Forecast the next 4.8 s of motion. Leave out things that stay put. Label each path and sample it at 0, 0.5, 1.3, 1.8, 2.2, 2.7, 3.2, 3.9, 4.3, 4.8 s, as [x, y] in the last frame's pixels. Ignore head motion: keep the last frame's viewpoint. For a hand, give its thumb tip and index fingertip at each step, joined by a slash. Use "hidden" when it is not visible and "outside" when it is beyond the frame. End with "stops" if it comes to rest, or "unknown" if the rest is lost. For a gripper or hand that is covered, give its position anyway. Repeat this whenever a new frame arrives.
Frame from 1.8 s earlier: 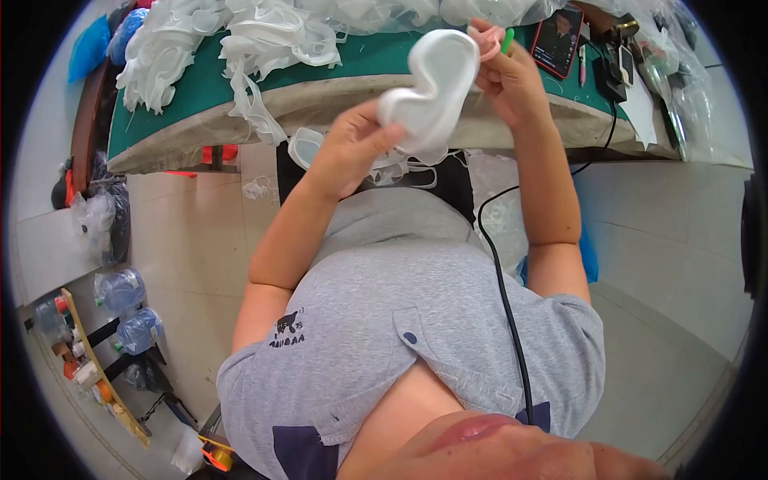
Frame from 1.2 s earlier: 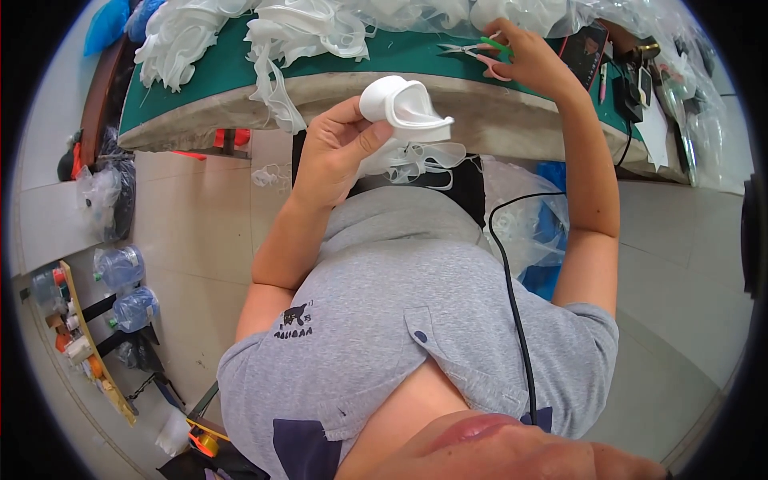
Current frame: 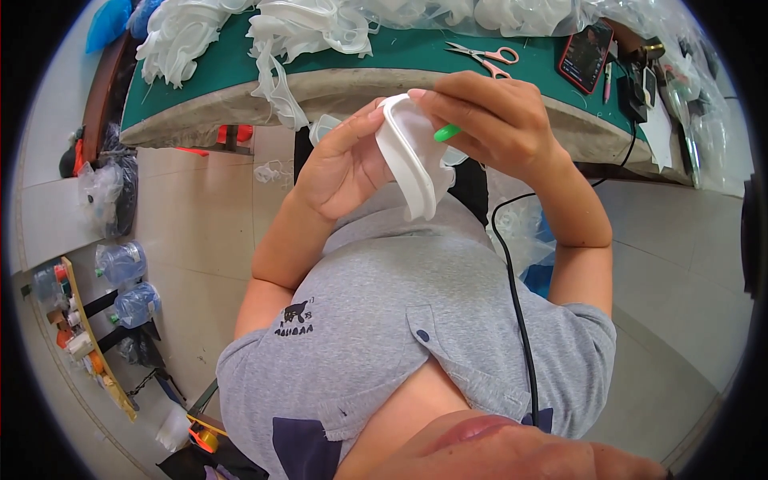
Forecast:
green-handled pick tool: [446, 132] [429, 128] [435, 133] [457, 119] [419, 133] [474, 138] [482, 122] [534, 89] [508, 100] [594, 109]
white silicone goggle frame: [410, 154] [412, 148] [416, 147] [411, 135] [407, 137] [380, 79] [376, 96] [406, 111] [420, 124] [404, 116]
left hand: [367, 106]/[413, 98] [377, 106]/[414, 98] [378, 105]/[417, 98] [373, 105]/[411, 94] [378, 109]/[411, 96] [315, 90]/[343, 65] [335, 111]/[347, 80] [383, 133]/[384, 105] [378, 133]/[378, 108] [380, 131]/[373, 104]
right hand: [442, 127]/[425, 95] [432, 124]/[414, 95] [436, 123]/[419, 96] [449, 112]/[437, 86] [433, 128]/[416, 101] [457, 146]/[469, 135] [458, 132]/[466, 115] [501, 95]/[487, 117] [487, 115]/[480, 117] [566, 114]/[512, 117]

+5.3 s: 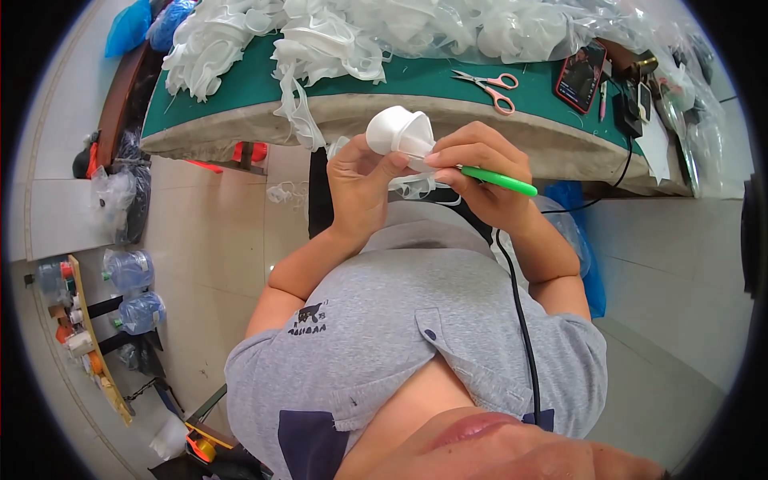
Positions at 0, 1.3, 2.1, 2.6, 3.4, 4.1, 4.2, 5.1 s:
green-handled pick tool: [486, 176] [520, 157] [548, 134] [490, 165] [495, 175] [514, 165] [521, 168] [465, 190]
white silicone goggle frame: [400, 134] [443, 167] [442, 156] [428, 160] [429, 151] [418, 147] [413, 149] [394, 129]
left hand: [402, 154]/[397, 131] [369, 142]/[439, 155] [390, 168]/[429, 165] [425, 162]/[440, 135] [408, 139]/[435, 135] [391, 129]/[414, 119] [391, 130]/[413, 121] [402, 151]/[394, 124]
right hand: [438, 171]/[438, 157] [474, 161]/[471, 155] [499, 100]/[505, 120] [446, 151]/[479, 159] [454, 150]/[488, 164] [467, 139]/[462, 131] [475, 132]/[463, 125] [435, 163]/[428, 154]

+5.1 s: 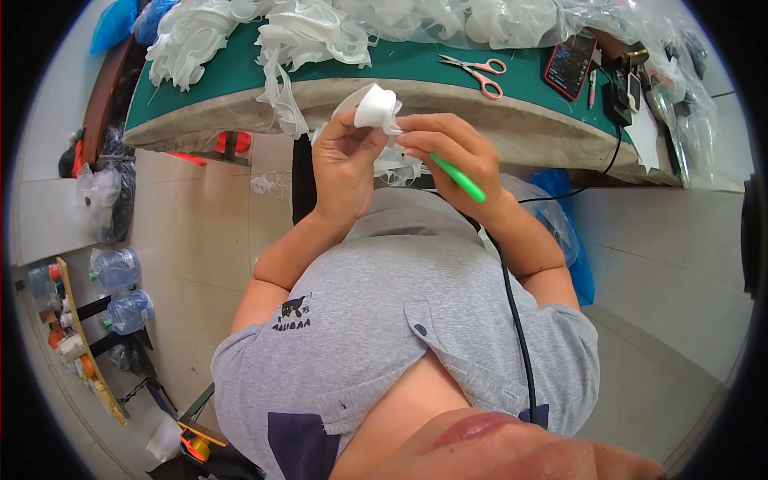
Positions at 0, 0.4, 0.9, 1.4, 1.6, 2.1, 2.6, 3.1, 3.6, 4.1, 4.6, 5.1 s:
green-handled pick tool: [450, 172] [575, 97] [464, 129] [628, 193] [612, 233] [545, 231] [571, 198] [489, 135] [463, 139] [425, 168] [488, 117] [489, 143]
white silicone goggle frame: [377, 110] [368, 100] [397, 136] [582, 168] [579, 209] hidden hidden hidden hidden hidden hidden hidden
white silicone goggle frame: [326, 142] [326, 142] [326, 142] [326, 142] [326, 142] [326, 142] [329, 145] [387, 114] [395, 115] [388, 106] [353, 85] [267, 79]
thin translucent silicone strip: hidden hidden hidden hidden hidden hidden hidden hidden hidden hidden [424, 65] [405, 88]
left hand: [385, 133]/[377, 105] [353, 122]/[357, 95] [372, 111]/[393, 118] [357, 168]/[364, 143] [341, 163]/[351, 148] [379, 187]/[389, 166] [313, 145]/[317, 134] [356, 106]/[382, 100] [370, 110]/[386, 106] [366, 110]/[373, 107] [320, 94]/[322, 89] [208, 106]/[212, 84]
right hand: [419, 145]/[411, 135] [543, 65]/[532, 56] [428, 125]/[439, 110] [595, 169]/[611, 173] [584, 219]/[599, 221] [532, 233]/[540, 232] [547, 190]/[543, 186] [436, 112]/[428, 105] [436, 92]/[438, 93] [397, 134]/[395, 117] [461, 79]/[462, 69] [477, 121]/[478, 116]

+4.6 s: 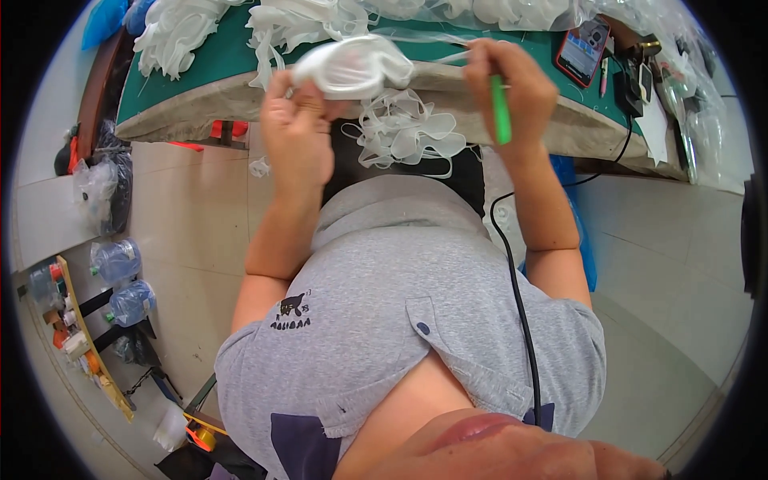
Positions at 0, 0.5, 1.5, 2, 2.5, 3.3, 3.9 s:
green-handled pick tool: [499, 103] [497, 128] [506, 109] [475, 132] [473, 140] [492, 117] [501, 75]
white silicone goggle frame: [352, 67] [259, 63] [386, 95] [392, 101] [378, 103] [388, 103] [409, 105]
thin translucent silicone strip: [430, 46] [408, 69] hidden hidden hidden hidden hidden
left hand: [315, 78]/[317, 73] [196, 96]/[199, 73] [368, 112]/[369, 84] [377, 110]/[375, 93] [367, 109]/[358, 96] [366, 115]/[351, 107] [401, 90]/[436, 102]
right hand: [470, 61]/[471, 51] [484, 105]/[486, 100] [439, 109]/[428, 78] [424, 127]/[422, 113] [423, 132]/[422, 122] [456, 88]/[453, 78] [465, 77]/[448, 77]

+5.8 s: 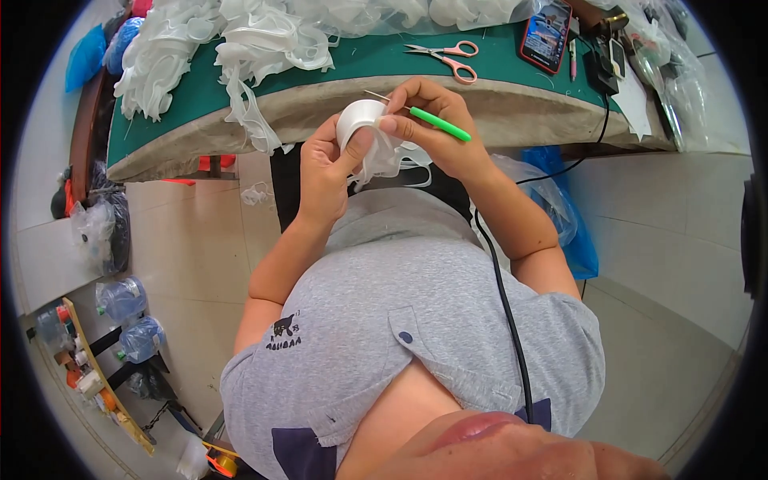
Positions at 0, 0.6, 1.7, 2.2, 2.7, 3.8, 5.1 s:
green-handled pick tool: [432, 120] [442, 110] [674, 273] hidden hidden [438, 113] [482, 81]
white silicone goggle frame: [366, 134] [384, 135] [363, 122] [371, 133] [377, 131] [371, 140] [342, 149]
left hand: [367, 130]/[367, 131] [385, 144]/[390, 132] [375, 141]/[377, 119] [377, 147]/[380, 123] [383, 146]/[386, 121] [381, 141]/[384, 123] [335, 127]/[355, 116]
right hand: [384, 127]/[393, 111] [391, 105]/[401, 97] [714, 274]/[727, 198] unknown

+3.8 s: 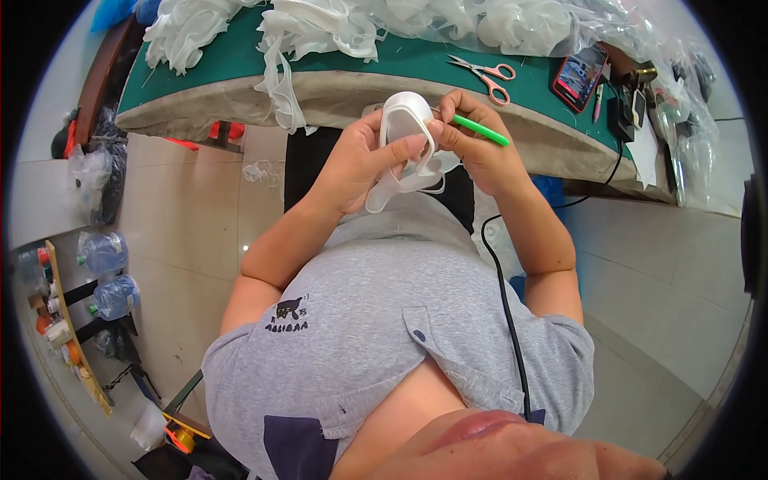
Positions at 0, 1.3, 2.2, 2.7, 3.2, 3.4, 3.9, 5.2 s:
pink-handled scissors: [482, 72] [488, 79] [439, 153] [443, 154] [444, 153] [440, 151] [436, 113] [604, 156]
green-handled pick tool: [474, 127] [515, 105] [483, 161] [487, 156] [488, 158] [486, 155] [471, 136] [613, 175]
white silicone goggle frame: [406, 138] [380, 141] [377, 122] [384, 130] [384, 133] [383, 134] [397, 141] [553, 164]
bunch of white silicone scraps: [430, 168] [430, 168] [430, 168] hidden hidden hidden hidden [426, 143]
left hand: [418, 141]/[420, 125] [379, 118]/[398, 112] [377, 114]/[377, 93] [377, 117]/[382, 100] [378, 119]/[387, 101] [379, 122]/[388, 104] [401, 128]/[409, 114] [407, 172]/[428, 138]
right hand: [432, 124]/[446, 119] [500, 105]/[497, 88] [438, 169]/[431, 176] [445, 169]/[436, 178] [446, 171]/[436, 177] [443, 171]/[433, 175] [432, 137]/[437, 108] [574, 153]/[585, 133]

